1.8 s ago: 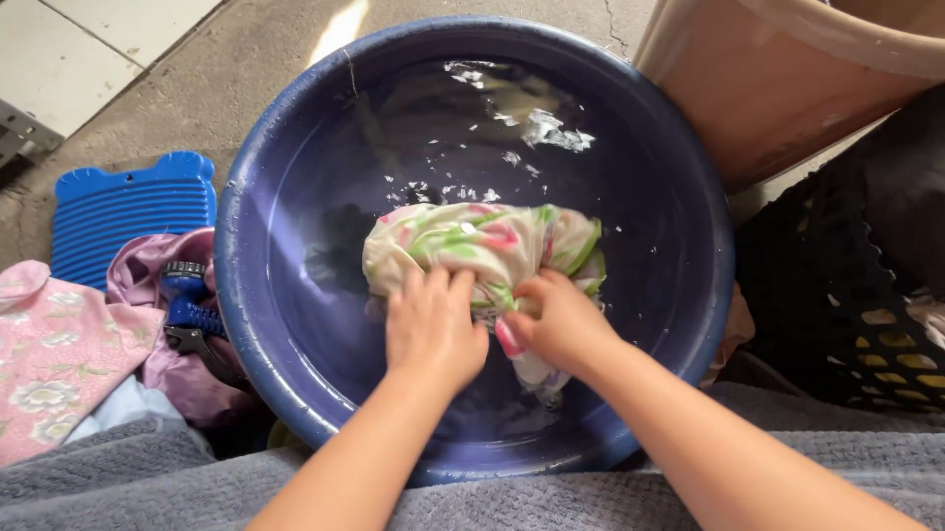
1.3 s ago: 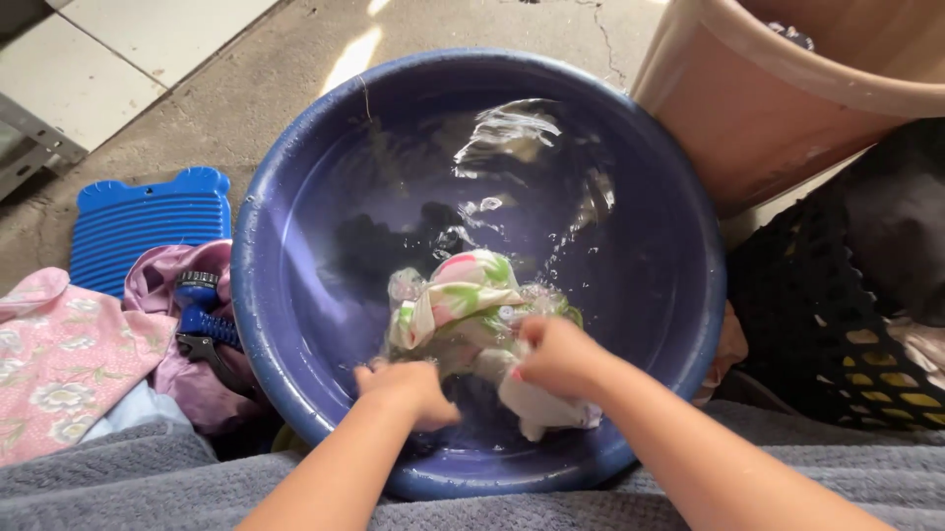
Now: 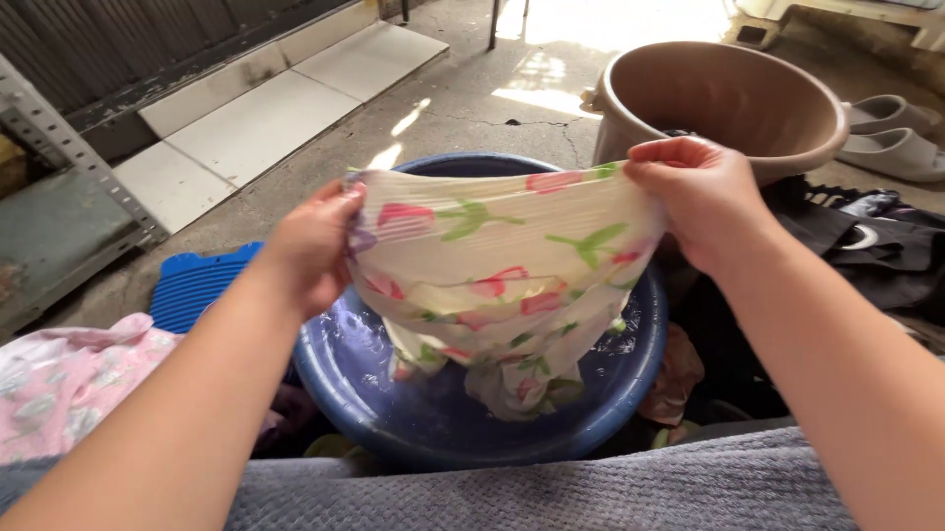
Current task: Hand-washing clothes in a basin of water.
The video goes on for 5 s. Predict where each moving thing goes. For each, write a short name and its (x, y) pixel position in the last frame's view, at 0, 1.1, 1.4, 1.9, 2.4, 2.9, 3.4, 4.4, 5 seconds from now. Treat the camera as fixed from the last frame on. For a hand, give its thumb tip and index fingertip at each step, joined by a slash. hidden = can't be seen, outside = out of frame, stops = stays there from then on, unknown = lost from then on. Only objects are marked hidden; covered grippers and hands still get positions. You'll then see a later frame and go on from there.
white floral garment with green trim: (502, 273) (516, 291) (516, 305) (510, 288) (506, 322) (501, 342) (486, 359) (508, 231) (485, 279)
left hand: (357, 188)/(378, 185) (525, 222)/(538, 193) (505, 246)/(498, 201) (425, 233)/(441, 230) (478, 346)/(466, 307) (486, 358)/(474, 315) (474, 348)/(468, 339) (420, 288)/(429, 290) (370, 199)/(387, 204)
right hand: (627, 168)/(631, 158) (503, 322)/(480, 334) (508, 292)/(496, 336) (645, 147)/(634, 171) (548, 324)/(555, 266) (519, 372)/(533, 345) (512, 383)/(525, 371) outside (613, 199)/(619, 195)

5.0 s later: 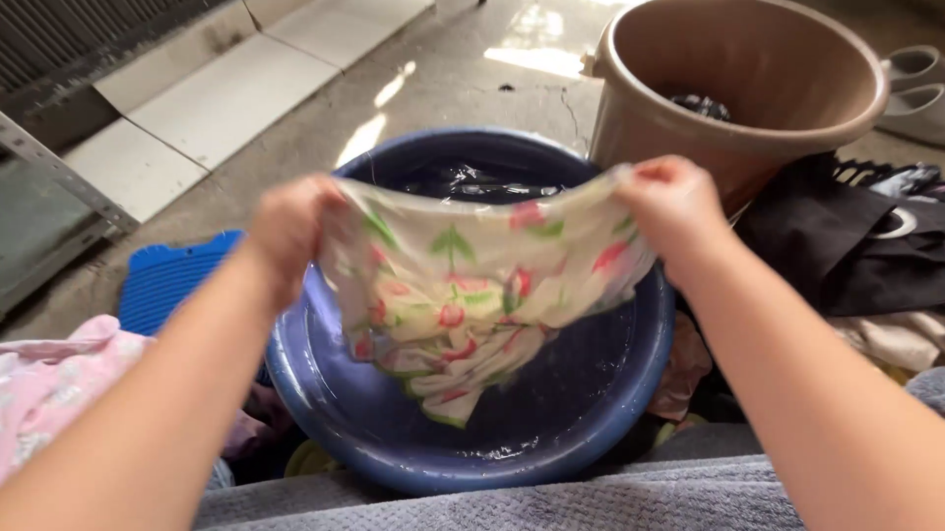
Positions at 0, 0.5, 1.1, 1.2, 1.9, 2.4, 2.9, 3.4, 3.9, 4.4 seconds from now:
white floral garment with green trim: (472, 280) (477, 309) (480, 355) (470, 341) (468, 232) (494, 351) (496, 301) (471, 319) (483, 330) (433, 264)
left hand: (335, 193)/(355, 198) (459, 370)/(465, 352) (487, 295)/(483, 302) (499, 239)/(502, 256) (466, 235)/(490, 246) (497, 225)/(529, 234) (407, 194)/(450, 202) (487, 371)/(452, 338) (464, 272)/(464, 264) (408, 278)/(437, 264)
right hand: (619, 184)/(625, 177) (527, 354)/(528, 311) (513, 365)/(521, 328) (505, 363)/(491, 329) (422, 205)/(435, 236) (449, 208)/(466, 246) (575, 251)/(576, 272) (522, 392)/(528, 322) (518, 368)/(522, 362) (402, 267)/(425, 282)

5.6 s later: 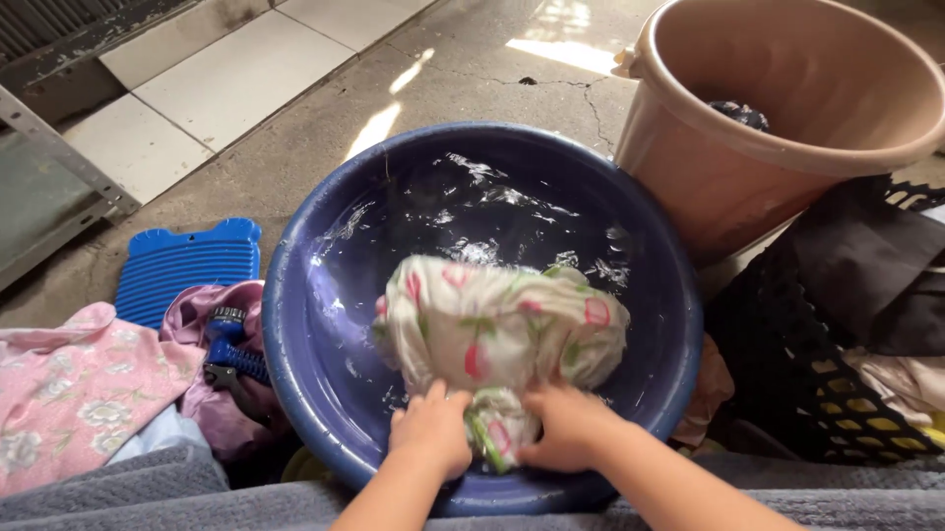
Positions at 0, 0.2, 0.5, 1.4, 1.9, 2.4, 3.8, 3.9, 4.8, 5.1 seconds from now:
white floral garment with green trim: (499, 336) (494, 357) (492, 383) (484, 356) (517, 404) (516, 338) (509, 339) (501, 342) (502, 357) (552, 313)
left hand: (459, 445)/(467, 397) (449, 440)/(459, 423) (450, 358)/(456, 357) (378, 267)/(438, 305) (529, 376)/(529, 360) (533, 255)/(537, 251) (473, 354)/(452, 348) (472, 378)/(446, 355) (381, 326)/(398, 315) (381, 260)/(422, 266)
right hand: (521, 455)/(525, 408) (529, 459)/(542, 443) (531, 368)/(528, 378) (569, 353)/(562, 355) (495, 331)/(510, 269) (572, 359)/(567, 373) (564, 376)/(570, 343) (560, 383)/(565, 360) (671, 265)/(656, 273) (778, 158)/(728, 193)

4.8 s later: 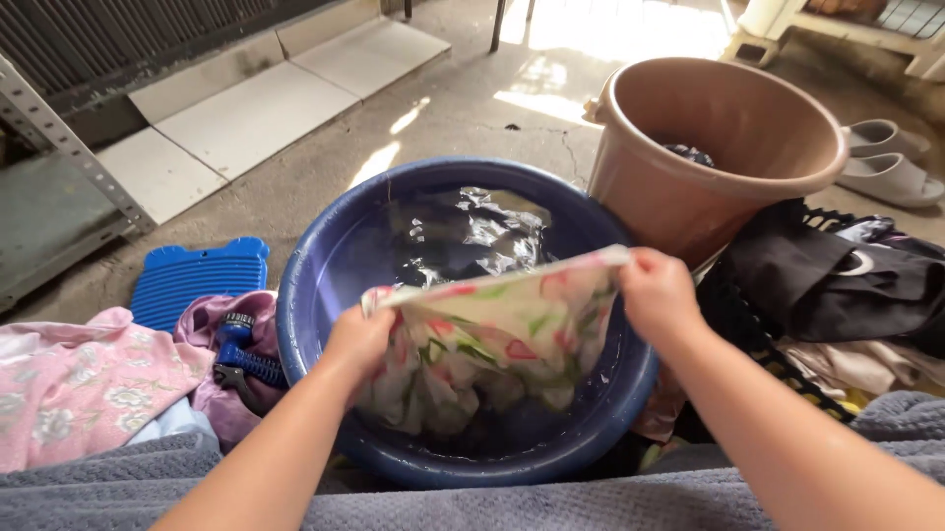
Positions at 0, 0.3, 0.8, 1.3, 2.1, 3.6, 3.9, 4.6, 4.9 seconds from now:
white floral garment with green trim: (487, 339) (525, 293) (507, 311) (490, 356) (455, 361) (520, 359) (506, 362) (493, 370) (493, 294)
left hand: (390, 313)/(403, 307) (396, 252)/(426, 261) (409, 230)/(490, 259) (430, 328)/(427, 325) (469, 413)/(471, 399) (514, 260)/(537, 266) (502, 262)/(530, 272) (481, 325)/(494, 353) (494, 168)/(538, 208)
right hand: (619, 265)/(609, 272) (675, 177)/(648, 204) (641, 211)/(615, 219) (589, 294)/(586, 292) (494, 408)/(507, 352) (484, 230)/(493, 242) (474, 254)/(495, 264) (514, 331)/(505, 289) (522, 364)/(506, 362)

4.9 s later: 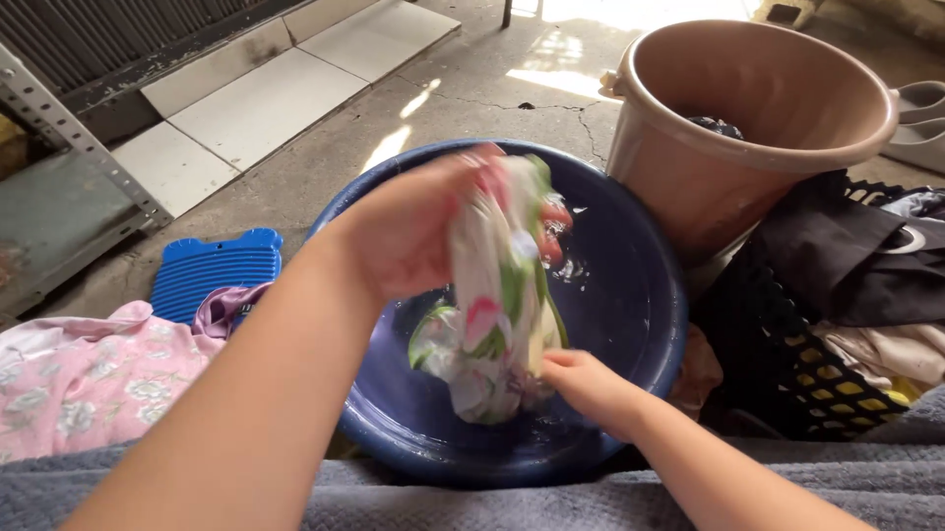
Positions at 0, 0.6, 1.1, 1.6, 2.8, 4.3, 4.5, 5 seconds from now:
white floral garment with green trim: (495, 295) (508, 358) (533, 378) (522, 360) (495, 386) (472, 388) (473, 390) (476, 405)
round blue plastic basin: (490, 314) (490, 314) (490, 314) (490, 314) (490, 314) (480, 315) (478, 316) (482, 332)
left hand: (491, 156)/(543, 201) (534, 267)/(546, 283) (526, 265)/(566, 310) (440, 290)/(460, 308) (445, 335)/(464, 347) (459, 488)/(465, 471) (461, 479)/(467, 466) (478, 483)/(481, 469)
right hand: (528, 367)/(512, 364) (492, 215)/(502, 257) (550, 270)/(552, 295) (612, 317)/(617, 310) (558, 352)/(556, 373) (547, 509)/(534, 496) (551, 513)/(541, 502) outside/(538, 516)

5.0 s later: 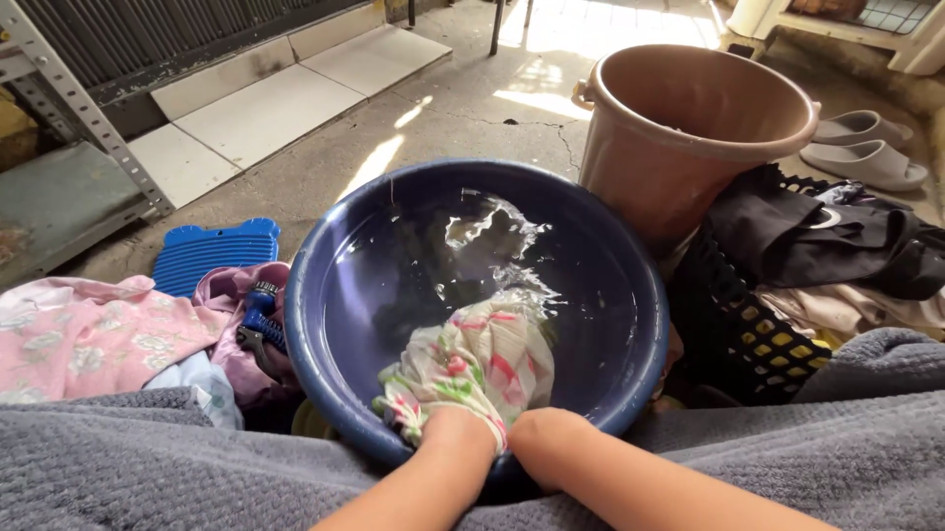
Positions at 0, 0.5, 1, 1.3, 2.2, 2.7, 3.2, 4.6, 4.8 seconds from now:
white floral garment with green trim: (475, 369) (480, 371) (484, 379) (476, 376) (481, 270) (472, 297) (466, 286) (497, 270) (479, 253)
left hand: (478, 439)/(480, 429) (474, 480)/(477, 470) (456, 438)/(455, 433) (453, 360)/(460, 356) (386, 216)/(398, 231) (454, 280)/(464, 298) (394, 222)/(416, 223) (464, 184)/(475, 215) (358, 186)/(400, 198)
right hand: (547, 473)/(533, 462) (548, 487)/(532, 475) (534, 468)/(533, 464) (519, 427)/(529, 418) (607, 217)/(596, 216) (547, 288)/(556, 272) (542, 375)/(550, 332) (605, 234)/(594, 238) (626, 256)/(619, 254)

